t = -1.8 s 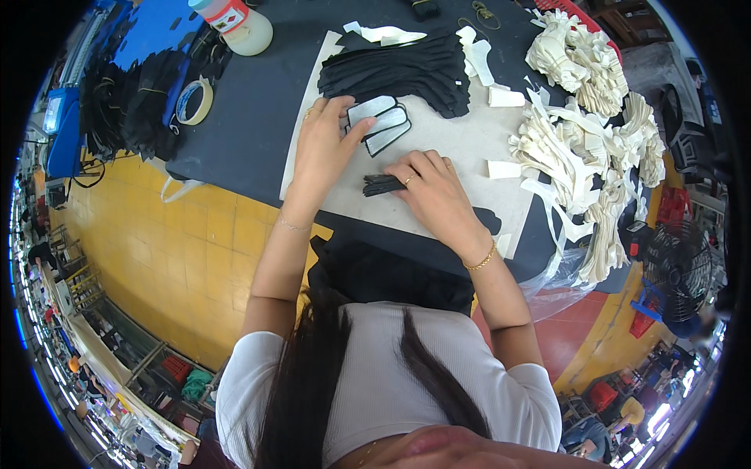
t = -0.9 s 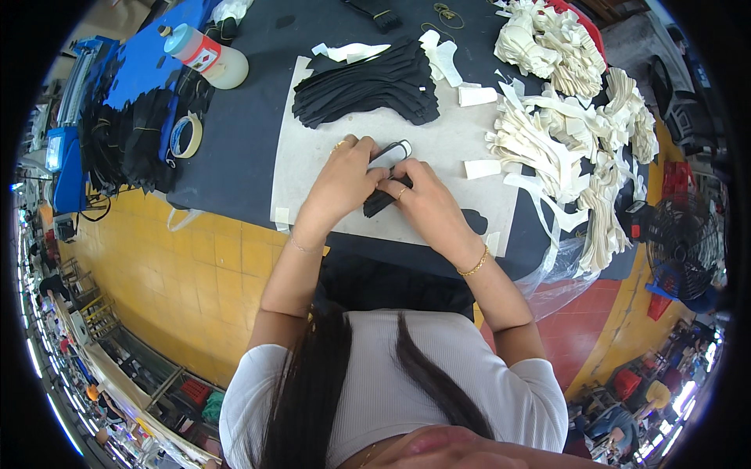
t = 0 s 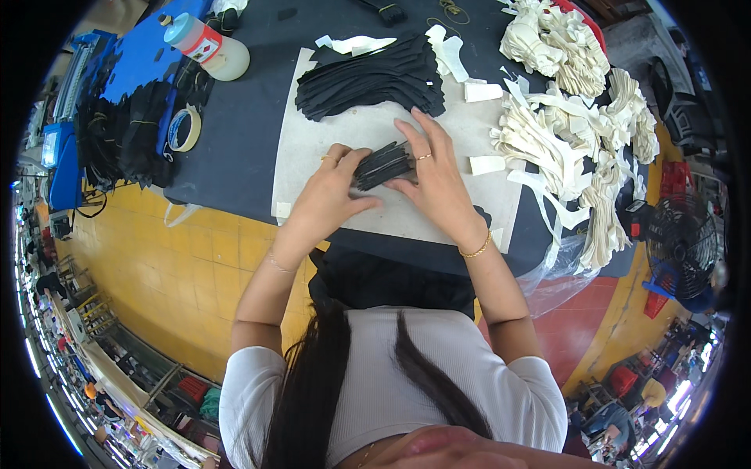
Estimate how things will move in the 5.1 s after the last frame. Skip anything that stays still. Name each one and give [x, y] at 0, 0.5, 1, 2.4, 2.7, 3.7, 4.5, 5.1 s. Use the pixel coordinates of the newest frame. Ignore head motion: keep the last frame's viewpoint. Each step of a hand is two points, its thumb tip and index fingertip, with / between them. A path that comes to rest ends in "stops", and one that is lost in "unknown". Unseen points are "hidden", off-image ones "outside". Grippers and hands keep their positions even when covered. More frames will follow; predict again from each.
stack of black fabric tabs with white patches: [383, 165] [374, 167] [340, 148] [332, 137] stops
white adhesive strip: [482, 91] [482, 91] [472, 91] [474, 207] [501, 211] [506, 198] [504, 190] [488, 197]
white adhesive strip: hidden hidden hidden [461, 183] [466, 148] [472, 166] [483, 104] [479, 107]
left hand: [371, 195]/[368, 155] [366, 184]/[361, 153] [342, 161]/[328, 135] [445, 182]/[450, 171] [447, 144]/[446, 142] [463, 170]/[460, 151] [482, 111]/[476, 92] [467, 177]/[476, 183]
right hand: [394, 179]/[398, 126] [391, 185]/[396, 125] [486, 95]/[474, 76] [479, 210]/[491, 212] [499, 207]/[513, 209] [506, 198]/[508, 187] [507, 192]/[515, 179] [483, 198]/[491, 175]

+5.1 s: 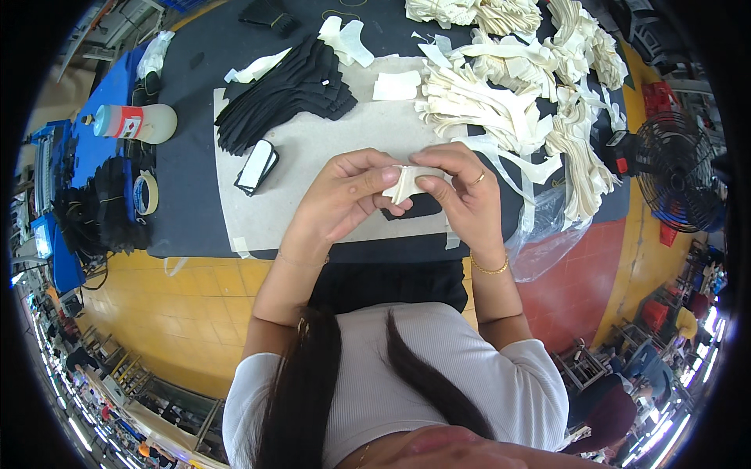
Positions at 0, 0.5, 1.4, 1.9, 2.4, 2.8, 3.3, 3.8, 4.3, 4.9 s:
black fabric tab: [417, 208] [417, 208] [417, 208] [417, 208] [417, 208] [417, 208] [417, 208] [417, 208] [397, 203] [397, 204]
white adhesive strip: [415, 181] [437, 198] [417, 201] [450, 202] [478, 186] [486, 146] [461, 170] [439, 190] [420, 207] [418, 206]
white adhesive strip: hidden hidden hidden [397, 163] [434, 191] [355, 164] [340, 154] [330, 152] stops
white adhesive strip: hidden [399, 153] [396, 108] [396, 108] [396, 108] [396, 108] [382, 111] hidden hidden hidden
left hand: [384, 168]/[400, 170] [372, 145]/[380, 144] [412, 184]/[417, 190] [366, 140]/[379, 146] [430, 204]/[435, 164] [359, 171]/[366, 165] [339, 158]/[334, 143] [338, 176]/[332, 153] [382, 243]/[391, 219] [388, 242]/[400, 215]
right hand: [412, 183]/[412, 156] [435, 201]/[447, 201] [426, 208]/[426, 201] [457, 208]/[472, 215] [477, 181]/[494, 176] [485, 134]/[493, 119] [398, 126]/[391, 108] [417, 113]/[397, 97] [415, 201]/[419, 196] [411, 200]/[417, 195]

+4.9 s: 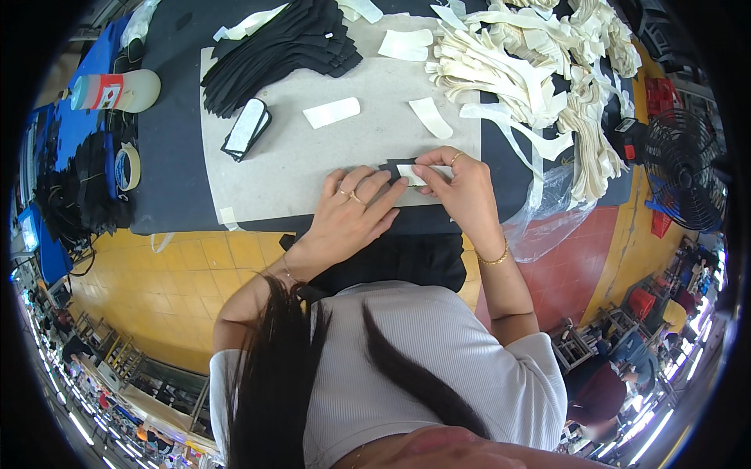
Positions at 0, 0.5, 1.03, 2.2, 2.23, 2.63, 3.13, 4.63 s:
white adhesive strip: [422, 175] [409, 174] stops
left hand: [389, 212]/[403, 183] [386, 210]/[397, 179] [377, 212]/[385, 179] [387, 192]/[386, 165] stops

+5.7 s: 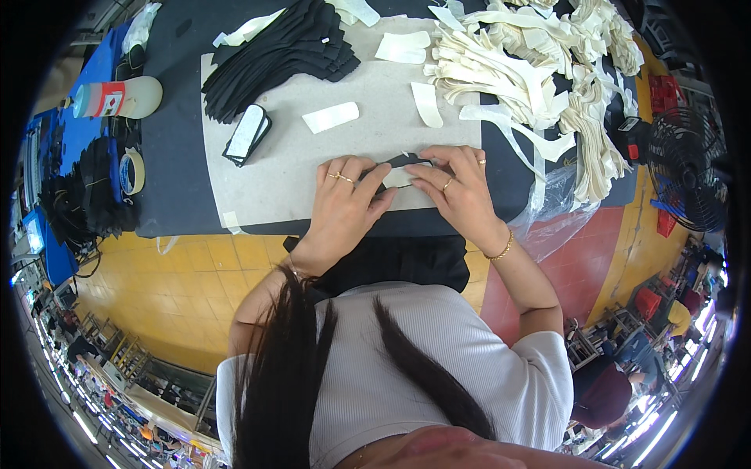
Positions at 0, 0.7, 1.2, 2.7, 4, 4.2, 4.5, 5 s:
black fabric tab: [400, 174] [407, 174] [406, 177] [289, 159] stops
white adhesive strip: [401, 177] [456, 168] [416, 241] [465, 145] stops
white adhesive strip: [331, 116] [331, 116] [331, 116] [331, 120] [400, 183] [397, 202] [396, 207] [402, 156]
left hand: [386, 193]/[387, 166] [389, 192]/[385, 166] [384, 187]/[383, 173] [343, 196]/[340, 172] [377, 219]/[367, 184] [377, 222]/[367, 176] [368, 217]/[375, 185] [376, 194]/[389, 170]
right hand: [417, 185]/[411, 170] [467, 183]/[473, 177] [445, 261]/[446, 258] [347, 126]/[348, 107] [417, 184]/[417, 175] [418, 204]/[419, 208] [407, 218]/[409, 208] [395, 198]/[402, 185]

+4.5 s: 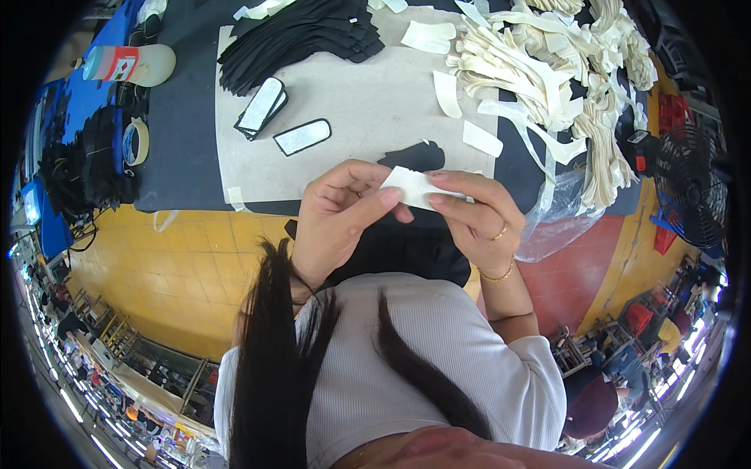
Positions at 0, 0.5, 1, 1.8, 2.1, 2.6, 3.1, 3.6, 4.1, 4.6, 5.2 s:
white adhesive strip: [417, 189] [426, 138] [427, 174] [391, 162] [408, 175] [414, 165] [408, 163] [412, 164] [415, 161] [418, 160] [449, 194]
left hand: [384, 198]/[393, 167] [393, 176]/[411, 152] [391, 178]/[396, 165] [364, 177]/[369, 166] [388, 185]/[391, 168] [377, 195]/[384, 178] [387, 203]/[395, 174] [388, 203]/[396, 173] [393, 201]/[397, 172] [405, 179]/[399, 149] [403, 177]/[401, 157]
right hand: [422, 204]/[427, 193] [412, 182]/[421, 169] [417, 202]/[423, 192] [555, 232]/[558, 228] [541, 208]/[556, 195] [427, 159]/[430, 161] [420, 160]/[428, 159] [428, 158]/[441, 160] [437, 151]/[448, 147] [431, 166]/[448, 152] [465, 189]/[479, 180]

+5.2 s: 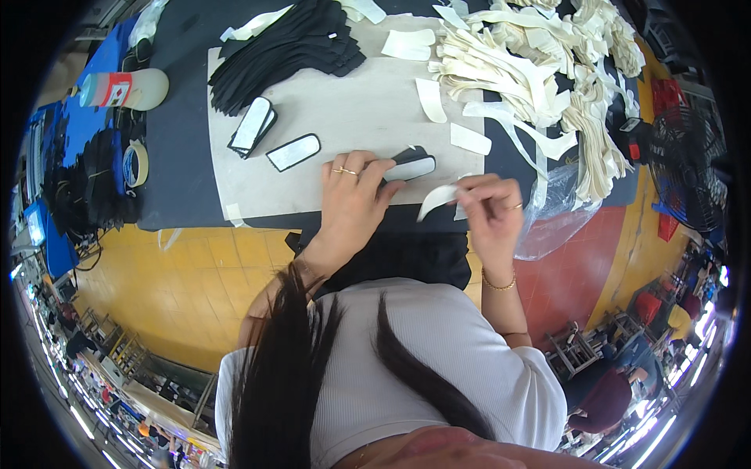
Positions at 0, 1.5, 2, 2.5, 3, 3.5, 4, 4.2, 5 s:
black fabric tab: [407, 169] [294, 147] stops
black fabric tab: [410, 154] [393, 170] [398, 167] [399, 165] [397, 172] [299, 156] [288, 159] stops
white adhesive strip: [438, 199] [392, 170] [397, 167] [399, 166] [397, 172] [300, 156] [288, 159] stops
white adhesive strip: [429, 100] [429, 100] [429, 100] [429, 100] [429, 100] [429, 100] [429, 100] [419, 104] [397, 140]
left hand: [395, 185]/[390, 165] [384, 220]/[381, 182] [379, 218]/[380, 182] [392, 186]/[385, 158] [390, 183]/[383, 166] [296, 163]/[284, 151] [385, 183]/[388, 158] [386, 183]/[383, 149] [384, 148]/[388, 133]
right hand: [455, 193]/[468, 183] [401, 159]/[408, 154] [423, 153]/[431, 138] [412, 157]/[415, 140] [515, 198]/[523, 191] [482, 150]/[487, 132] [454, 132]/[461, 109] [435, 124]/[433, 116] [415, 146]/[414, 134]

